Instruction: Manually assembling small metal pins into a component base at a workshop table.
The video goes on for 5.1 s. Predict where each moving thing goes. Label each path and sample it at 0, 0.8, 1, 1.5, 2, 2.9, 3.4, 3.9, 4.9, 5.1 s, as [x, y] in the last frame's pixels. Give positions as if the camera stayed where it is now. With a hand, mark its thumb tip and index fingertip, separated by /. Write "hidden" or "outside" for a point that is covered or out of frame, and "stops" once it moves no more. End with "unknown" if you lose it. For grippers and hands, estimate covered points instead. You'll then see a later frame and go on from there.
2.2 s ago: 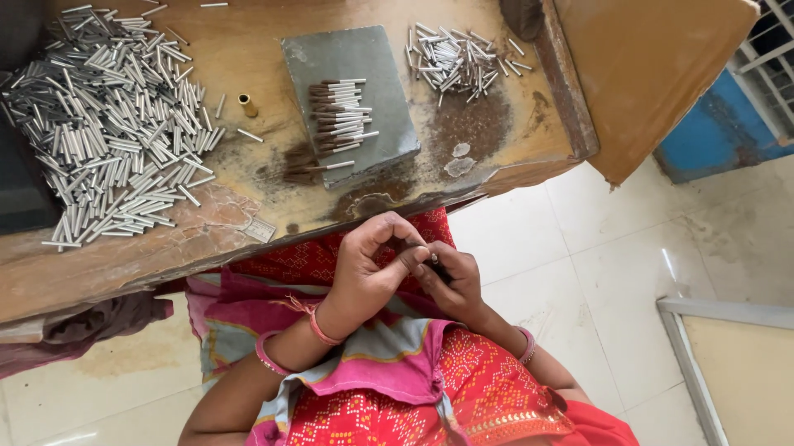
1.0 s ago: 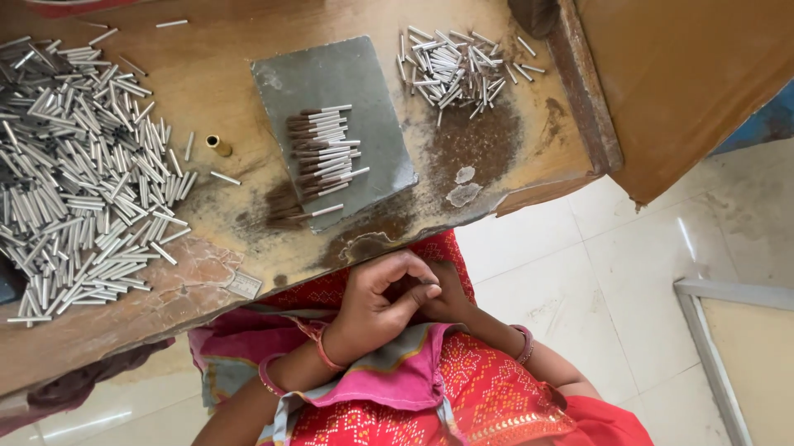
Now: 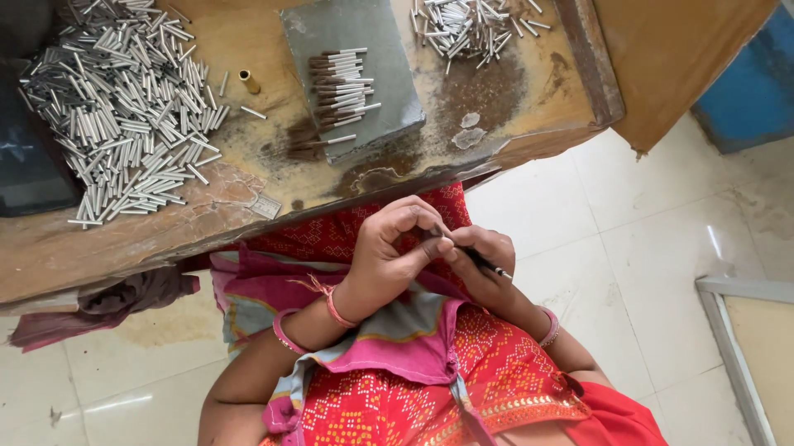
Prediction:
black pen-like tool with metal tip: [484, 261] [479, 268] [475, 270] [462, 286] [458, 271] [482, 266] [532, 59] [510, 54] [472, 105] [471, 123]
silver metal pin with brown bristles: [440, 235] [442, 253] [438, 256] [401, 249] [411, 255] [431, 248] [421, 225] hidden hidden hidden
silver metal pin with brown bristles: hidden hidden hidden hidden hidden hidden hidden hidden [448, 80] [444, 102]
left hand: [448, 244]/[437, 238] [435, 243]/[430, 241] [431, 248]/[425, 248] [405, 254]/[402, 252] [405, 257]/[399, 251] [430, 252]/[425, 246] [419, 229]/[414, 223] [355, 66]/[354, 61] [431, 60]/[431, 62] [423, 83]/[425, 87]
right hand: [446, 247]/[445, 242] [449, 256]/[449, 254] [447, 257]/[445, 256] [424, 275]/[430, 272] [427, 257]/[430, 255] [452, 241]/[457, 239] [536, 78]/[538, 47] [502, 51]/[509, 34] [486, 112]/[464, 81] [489, 128]/[466, 98]

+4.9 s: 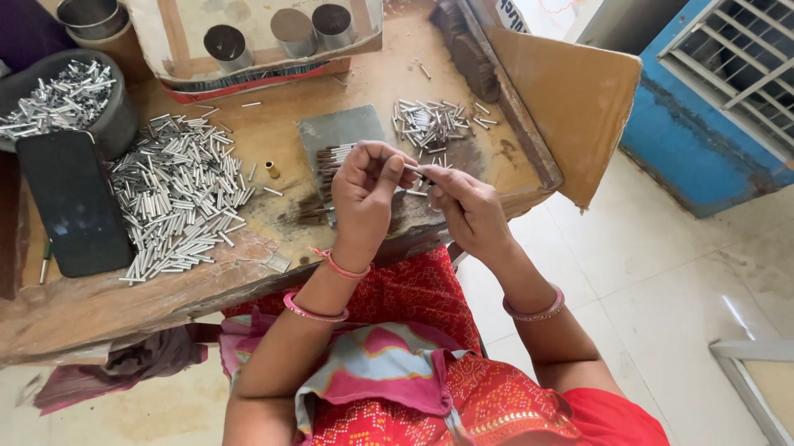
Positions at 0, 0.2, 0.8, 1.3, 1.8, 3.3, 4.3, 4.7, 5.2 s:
black pen-like tool with metal tip: [433, 183] [434, 196] [443, 233] [463, 251] [472, 263] [495, 268] [464, 191] [465, 186] [433, 217]
silver metal pin with brown bristles: [413, 168] [411, 183] [415, 215] [435, 232] [444, 248] [478, 251] [352, 165] hidden hidden
silver metal pin with brown bristles: hidden hidden hidden hidden hidden hidden hidden [446, 179] [417, 206]
left hand: [399, 156]/[399, 158] [394, 171]/[396, 173] [404, 202]/[402, 199] [429, 234]/[426, 228] [432, 239]/[433, 237] [480, 254]/[468, 247] [360, 167]/[356, 161] [435, 210]/[443, 190] [407, 198]/[408, 196]
right hand: [445, 188]/[424, 168] [449, 199]/[427, 179] [430, 224]/[419, 201] [439, 239]/[441, 236] [448, 251]/[455, 251] [472, 258]/[476, 256] [458, 192]/[463, 183] [452, 196]/[446, 198] [442, 220]/[425, 199]

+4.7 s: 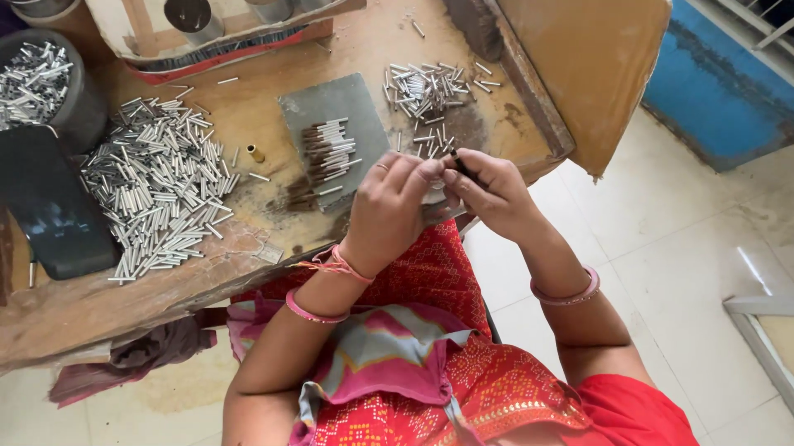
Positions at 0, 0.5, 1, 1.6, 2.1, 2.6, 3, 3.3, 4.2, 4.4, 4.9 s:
black pen-like tool with metal tip: [464, 167] [429, 204] [438, 236] [445, 250] [443, 258] [440, 254] [416, 172] [419, 176] [419, 208] [435, 224] [439, 243]
silver metal pin with brown bristles: [442, 162] [411, 193] [410, 218] [415, 242] [411, 237] [418, 248] [337, 192] [333, 164] hidden hidden hidden
silver metal pin with brown bristles: hidden hidden hidden hidden hidden hidden hidden hidden [402, 198] [410, 202] [407, 223]
left hand: [431, 197]/[439, 175] [400, 185]/[401, 184] [392, 209]/[390, 201] [403, 236]/[400, 233] [408, 238]/[404, 233] [405, 236]/[396, 234] [341, 196]/[333, 191] [329, 170]/[325, 162] [387, 183]/[389, 181] [393, 192]/[394, 190] [390, 212]/[390, 210]
right hand: [450, 180]/[443, 181] [439, 208]/[420, 186] [433, 230]/[418, 212] [422, 242]/[427, 240] [418, 252]/[421, 245] [418, 247]/[419, 241] [420, 176]/[418, 167] [418, 183]/[424, 174] [431, 211]/[413, 190] [426, 213]/[410, 188] [428, 237]/[417, 219]

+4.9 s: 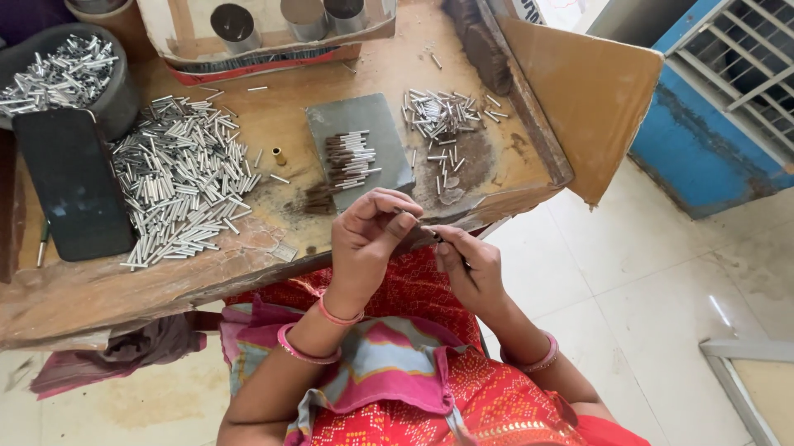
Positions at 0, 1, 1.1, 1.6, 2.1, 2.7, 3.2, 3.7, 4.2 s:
black pen-like tool with metal tip: [452, 249] [466, 267] [466, 267] [455, 285] [448, 277] [449, 272] [449, 275] [439, 285] hidden
silver metal pin with brown bristles: [424, 227] [443, 249] [445, 250] [430, 248] [430, 246] [442, 246] [443, 243] [447, 248] [473, 255]
left hand: [411, 214]/[412, 211] [442, 252]/[436, 236] [446, 255]/[439, 244] [429, 237]/[427, 246] [427, 234]/[424, 239] [443, 238]/[438, 241] [450, 242]/[444, 242] [456, 247]/[449, 246] [473, 252]/[469, 253]
right hand: [442, 243]/[432, 224] [442, 255]/[445, 251] [442, 257]/[447, 251] [436, 274]/[437, 270] [422, 269]/[426, 265] [427, 268]/[431, 265] [428, 272]/[432, 265] [424, 282]/[420, 265] [428, 292]/[420, 280]

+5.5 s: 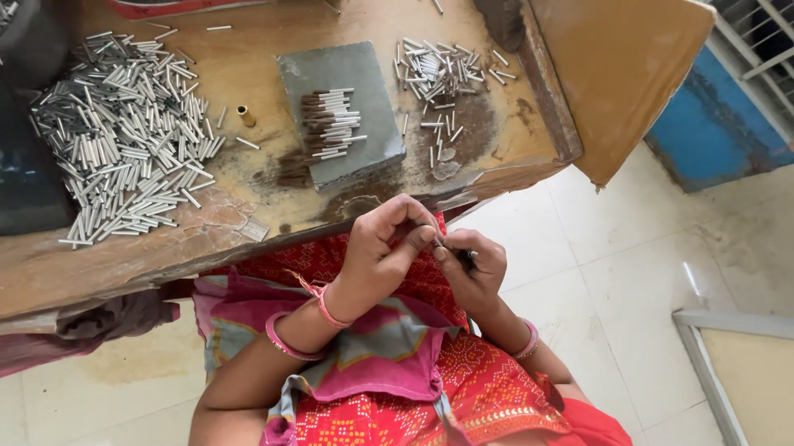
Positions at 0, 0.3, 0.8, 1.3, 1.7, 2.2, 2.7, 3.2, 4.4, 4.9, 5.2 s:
black pen-like tool with metal tip: [465, 258] [465, 235] [470, 156] [457, 162] [449, 201] [446, 220] [462, 237] [457, 209] [453, 156] [446, 214] [441, 228]
silver metal pin with brown bristles: [438, 242] [428, 225] [365, 136] hidden hidden hidden hidden hidden hidden hidden hidden
silver metal pin with brown bristles: hidden hidden hidden [438, 148] [425, 183] [427, 200] [436, 224] [423, 206] hidden hidden hidden
silver metal pin with brown bristles: hidden hidden hidden hidden hidden hidden hidden hidden [433, 147] [422, 208] [416, 209]
left hand: [430, 232]/[429, 229] [420, 230]/[417, 223] [360, 140]/[358, 130] [413, 156]/[436, 136] [413, 168]/[412, 167] [416, 195]/[415, 189] [424, 218]/[424, 213] [414, 213]/[410, 206] [420, 134]/[419, 135] [418, 184]/[413, 182] [401, 197]/[398, 190]
right hand: [440, 248]/[444, 246] [441, 216]/[445, 216] [465, 154]/[473, 144] [459, 169]/[443, 149] [440, 192]/[435, 155] [435, 210]/[431, 173] [436, 225]/[443, 225] [437, 194]/[440, 191] [449, 152]/[437, 131] [434, 202]/[430, 161] [432, 217]/[422, 186]

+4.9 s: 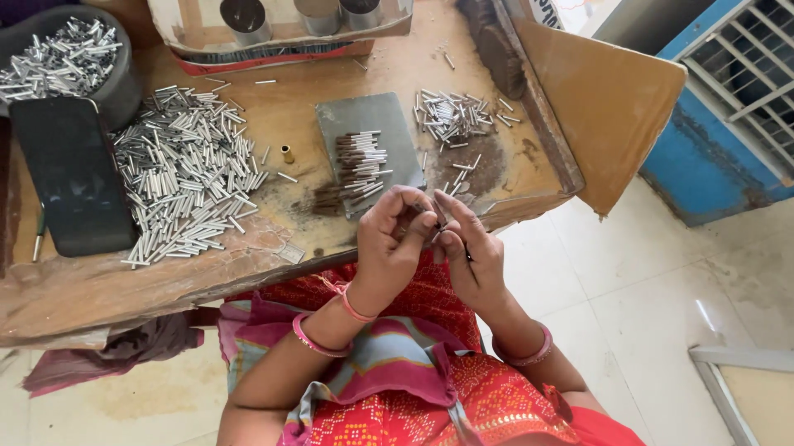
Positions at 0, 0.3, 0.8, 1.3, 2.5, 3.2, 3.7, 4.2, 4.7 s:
black pen-like tool with metal tip: [457, 240] [451, 254] [457, 281] [433, 291] [421, 293] stops
silver metal pin with brown bristles: [435, 235] [429, 237] [441, 266] [406, 274] [411, 275] [414, 271] [423, 272] stops
left hand: [431, 214]/[427, 212] [416, 226]/[414, 219] [428, 260]/[429, 256] [396, 267]/[399, 269] [412, 267]/[407, 268] [419, 262]/[414, 264] [424, 266]/[421, 268] stops
right hand: [445, 230]/[442, 194] [443, 245]/[434, 217] [440, 271]/[440, 254] [411, 291]/[414, 274] [403, 289]/[401, 278] [408, 296]/[406, 285] stops

